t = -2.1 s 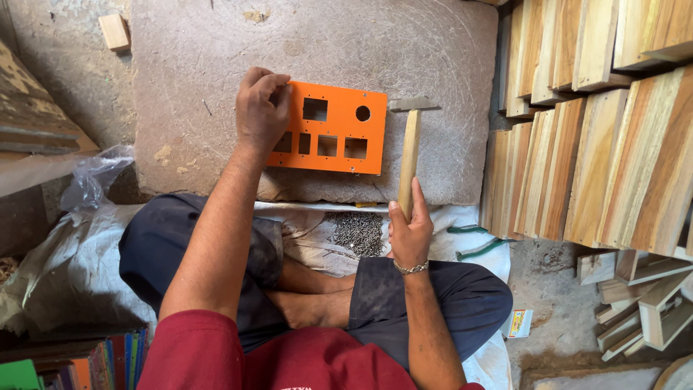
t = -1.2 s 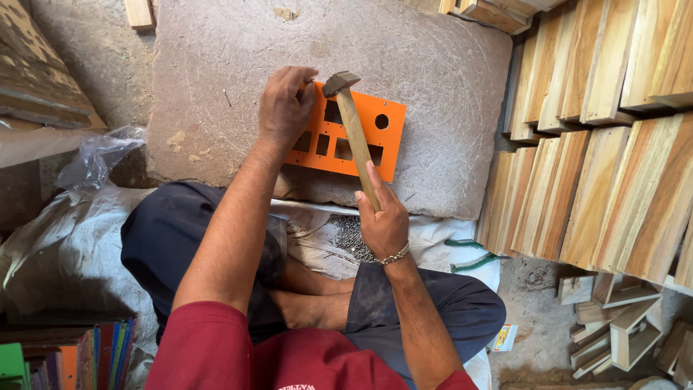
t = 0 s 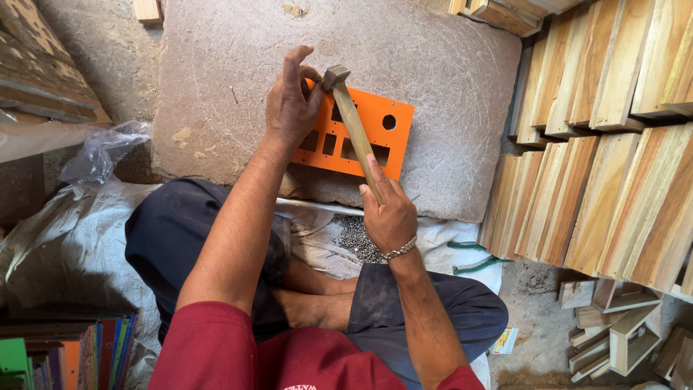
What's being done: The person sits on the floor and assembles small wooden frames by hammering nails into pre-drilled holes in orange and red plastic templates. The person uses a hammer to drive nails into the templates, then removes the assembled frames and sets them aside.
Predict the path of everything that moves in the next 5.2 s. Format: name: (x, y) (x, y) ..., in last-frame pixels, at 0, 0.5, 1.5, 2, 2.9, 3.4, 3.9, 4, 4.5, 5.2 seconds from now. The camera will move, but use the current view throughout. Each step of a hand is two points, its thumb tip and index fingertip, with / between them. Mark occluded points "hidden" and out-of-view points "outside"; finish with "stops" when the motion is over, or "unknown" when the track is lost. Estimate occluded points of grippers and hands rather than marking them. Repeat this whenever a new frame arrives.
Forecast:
wooden box frame with orange cut-out panel: (346, 130) (346, 130) (347, 128) (343, 127) (345, 129) (351, 123) (343, 125) (335, 130) (321, 123) (327, 130)
hammer with wooden handle: (356, 134) (364, 128) (434, 96) (375, 95) (363, 241) (437, 196) (415, 213) (412, 212) (406, 205) (431, 195)
left hand: (317, 82)/(307, 48) (314, 81)/(303, 48) (305, 87)/(294, 46) (299, 88)/(295, 57) (325, 104)/(327, 60) (295, 154)/(278, 126) (291, 132)/(267, 99) (281, 147)/(257, 118) (282, 130)/(266, 119) (370, 263)/(370, 248)
right hand: (363, 188)/(373, 154) (366, 184)/(377, 152) (413, 175)/(435, 144) (371, 174)/(386, 146) (355, 291)/(370, 258) (416, 232)/(442, 205) (396, 251)/(417, 222) (397, 249)/(415, 219) (392, 244)/(407, 214) (418, 223)/(431, 199)

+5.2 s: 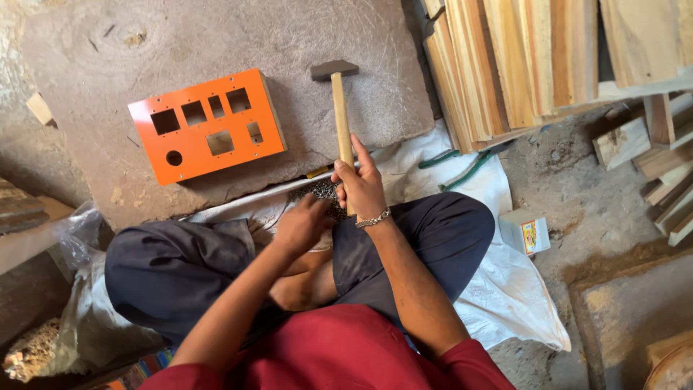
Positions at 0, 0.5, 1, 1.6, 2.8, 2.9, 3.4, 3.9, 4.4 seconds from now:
hammer with wooden handle: (342, 130) (344, 132) (347, 133) (344, 129) (346, 131) (346, 130) (336, 132) (277, 113) (276, 112)
left hand: (331, 221)/(325, 207) (332, 212)/(329, 210) (306, 200)/(306, 192) (229, 94)/(227, 91) (243, 74)/(246, 74) (243, 75)/(245, 74) (241, 77)/(225, 48) (243, 81)/(208, 43) (245, 82)/(209, 44)
right hand: (338, 163)/(351, 135) (337, 165)/(352, 137) (340, 163)/(355, 134) (338, 162)/(355, 133) (343, 157)/(354, 130) (344, 155)/(353, 128) (329, 165)/(345, 130) (292, 156)/(288, 117) (291, 155)/(286, 117)

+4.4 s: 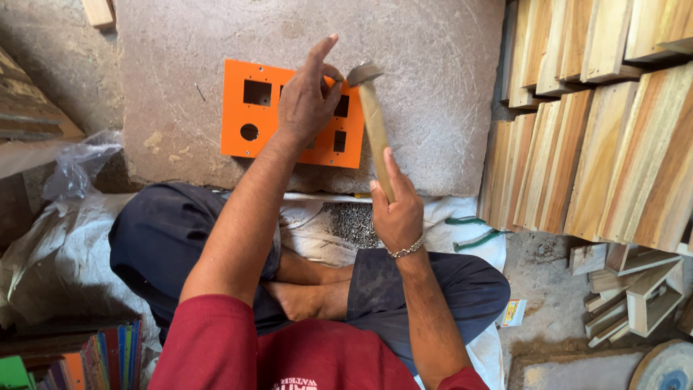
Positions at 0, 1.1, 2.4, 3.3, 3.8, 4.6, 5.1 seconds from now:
hammer with wooden handle: (377, 136) (378, 141) (404, 174) (415, 190) (412, 187) (405, 181) (328, 144)
left hand: (335, 84)/(329, 37) (335, 86)/(325, 37) (322, 81)/(322, 48) (358, 244)/(358, 241) (263, 107)/(263, 100) (264, 67)/(264, 61) (262, 68)/(261, 57)
right hand: (372, 182)/(388, 146) (373, 186)/(388, 150) (393, 206)/(424, 176) (409, 208)/(421, 182) (406, 205)/(419, 180) (390, 213)/(413, 182) (330, 191)/(341, 154)

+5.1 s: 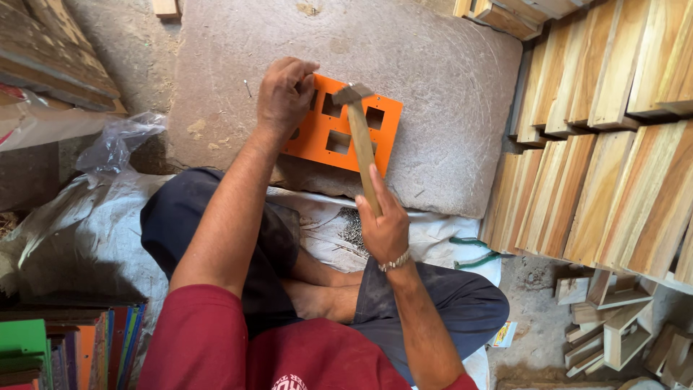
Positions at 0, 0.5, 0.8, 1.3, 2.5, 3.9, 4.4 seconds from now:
wooden box frame with orange cut-out panel: (337, 121) (337, 121) (337, 121) (337, 121) (337, 121) (363, 127) (365, 128)
hammer with wooden handle: (364, 154) (347, 123) (343, 123) (354, 115) (387, 90) (391, 228) (474, 232)
left hand: (309, 77)/(312, 67) (308, 75)/(296, 43) (308, 76)/(298, 42) (308, 77)/(298, 42) (287, 65)/(283, 47) (340, 139)/(328, 86) (373, 151)/(360, 106)
right hand: (358, 198)/(375, 164) (347, 170)/(357, 134) (346, 170)/(355, 134) (351, 168)/(362, 132) (363, 156)/(383, 129) (375, 248)/(397, 220) (440, 276)/(477, 251)

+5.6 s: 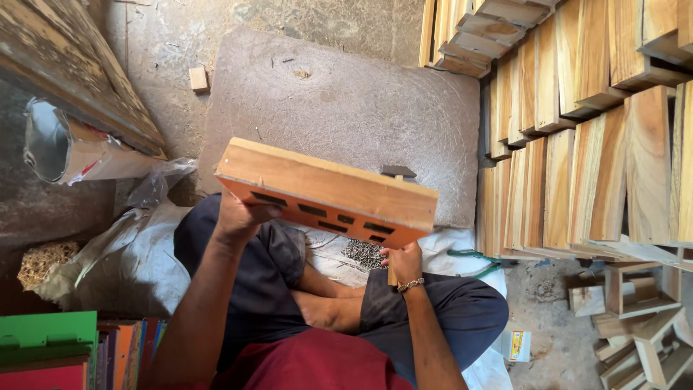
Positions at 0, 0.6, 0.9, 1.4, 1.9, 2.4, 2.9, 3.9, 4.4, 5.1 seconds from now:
wooden box frame with orange cut-out panel: (327, 193) (331, 177) (339, 168) (314, 132) (322, 129) (325, 130) (324, 133) (297, 147) (250, 60) outside
hammer with wooden handle: (395, 230) (393, 220) (391, 213) (391, 213) (391, 213) (400, 200) (368, 154) (342, 117) stops
left hand: (279, 214)/(265, 165) (304, 205)/(318, 204) (310, 199)/(330, 203) (336, 211)/(355, 223) (325, 146)/(312, 113) (327, 151)/(312, 117) (327, 150)/(313, 117) (300, 150)/(304, 161) (248, 95)/(261, 118) (263, 112)/(253, 125)
right hand: (391, 239)/(389, 237) (347, 207)/(375, 185) (346, 188)/(375, 169) (333, 172)/(348, 129) (369, 157)/(388, 132) (391, 202)/(416, 181) (370, 202)/(375, 158) (322, 223)/(333, 191) (313, 141)/(303, 119) (178, 31)/(177, 12)

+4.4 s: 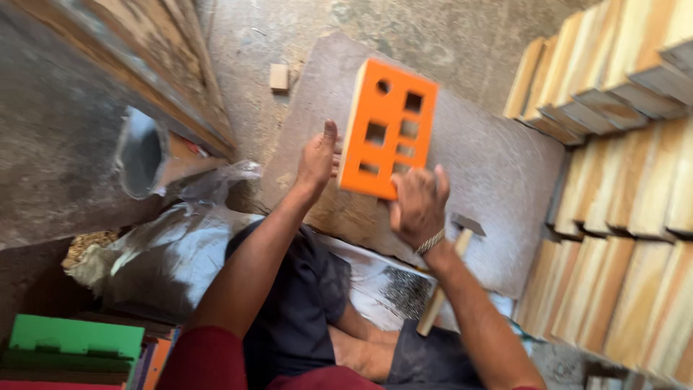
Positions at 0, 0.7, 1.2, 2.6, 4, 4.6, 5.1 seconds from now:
wooden box frame with orange cut-out panel: (388, 130) outside outside outside (410, 210) (410, 210) hidden
left hand: (339, 130)/(341, 153) (347, 150)/(332, 160) (345, 158)/(333, 162) (345, 161)/(334, 164) (453, 385)/(452, 344) outside outside
right hand: (398, 199)/(396, 176) (274, 35)/(280, 17) (262, 61)/(271, 45) (275, 78)/(282, 60) (476, 385)/(486, 378) outside outside

